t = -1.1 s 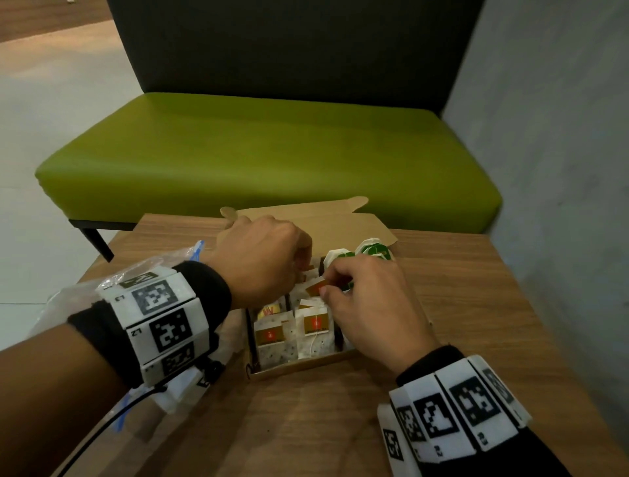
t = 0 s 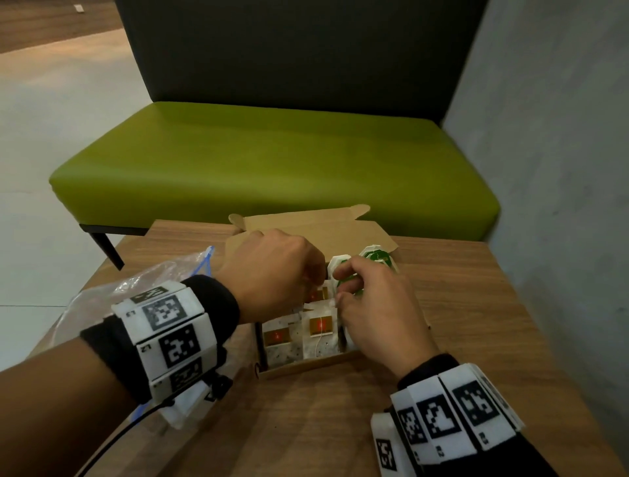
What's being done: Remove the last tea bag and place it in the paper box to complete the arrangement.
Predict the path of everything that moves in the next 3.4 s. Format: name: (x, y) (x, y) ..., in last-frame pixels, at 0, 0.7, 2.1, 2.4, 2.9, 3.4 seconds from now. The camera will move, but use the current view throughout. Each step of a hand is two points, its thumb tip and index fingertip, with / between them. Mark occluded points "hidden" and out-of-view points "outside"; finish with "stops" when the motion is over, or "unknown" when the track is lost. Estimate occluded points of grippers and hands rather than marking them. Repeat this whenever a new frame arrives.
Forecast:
left hand: (316, 275)/(323, 278) (284, 280)/(263, 289) (294, 319)/(280, 308) (258, 302)/(249, 299) (243, 306)/(246, 310) (236, 303)/(226, 322)
right hand: (346, 288)/(331, 272) (363, 281)/(363, 276) (309, 320)/(334, 295) (404, 287)/(417, 266) (412, 349)/(411, 334) (400, 337)/(406, 321)

